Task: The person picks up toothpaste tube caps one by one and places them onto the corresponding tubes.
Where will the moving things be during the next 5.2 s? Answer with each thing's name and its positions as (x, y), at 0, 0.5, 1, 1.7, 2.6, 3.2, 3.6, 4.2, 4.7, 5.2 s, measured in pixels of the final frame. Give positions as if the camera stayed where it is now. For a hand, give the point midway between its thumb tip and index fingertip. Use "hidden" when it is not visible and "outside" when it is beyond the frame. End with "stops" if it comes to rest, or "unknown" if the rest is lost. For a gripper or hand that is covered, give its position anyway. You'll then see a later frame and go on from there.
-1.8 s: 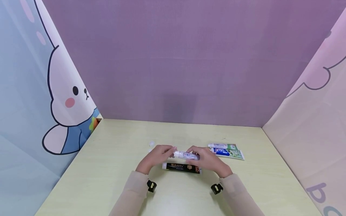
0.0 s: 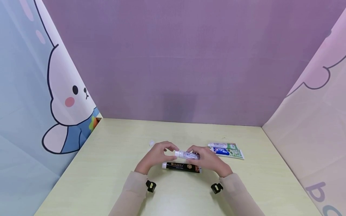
white and green toothpaste tube: (192, 156) (192, 156) (191, 156) (192, 156) (192, 157) (191, 157) (190, 157) (185, 156) (183, 155) (182, 155)
white toothpaste cap: (177, 154) (177, 153) (176, 154) (177, 154) (177, 154) (176, 154) (175, 153) (168, 152) (166, 152) (166, 154)
left hand: (177, 155) (176, 150) (176, 152) (177, 153) (177, 154) (178, 156) (176, 155) (169, 154) (167, 153) (165, 154)
right hand: (185, 159) (185, 158) (185, 159) (185, 159) (186, 160) (184, 160) (185, 160) (192, 161) (189, 160) (188, 158)

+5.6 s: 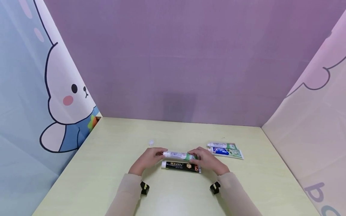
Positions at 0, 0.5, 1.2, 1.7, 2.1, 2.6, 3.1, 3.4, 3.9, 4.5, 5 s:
left hand: (165, 154) (165, 155) (165, 156) (165, 154) (165, 152) (161, 151) (155, 150) (152, 149) stops
right hand: (188, 158) (188, 158) (189, 159) (190, 158) (195, 155) (208, 152) (216, 150) (218, 151) stops

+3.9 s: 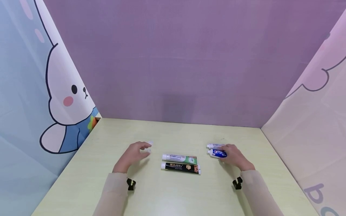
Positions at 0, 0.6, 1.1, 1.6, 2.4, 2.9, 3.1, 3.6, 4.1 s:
blue and green toothpaste tube: (223, 154) (223, 155) (224, 155) (223, 155) (221, 155) (220, 155) (220, 154) (219, 154) (216, 154)
small white toothpaste cap: (149, 150) (149, 150) (149, 150) (149, 150) (149, 150) (151, 149) (152, 148) (154, 147) (159, 148)
left hand: (149, 150) (149, 151) (149, 151) (149, 151) (149, 151) (151, 150) (151, 149) (155, 148) (160, 148)
right hand: (217, 155) (217, 156) (216, 155) (215, 154) (213, 153) (212, 152) (211, 151) (210, 151) (207, 153)

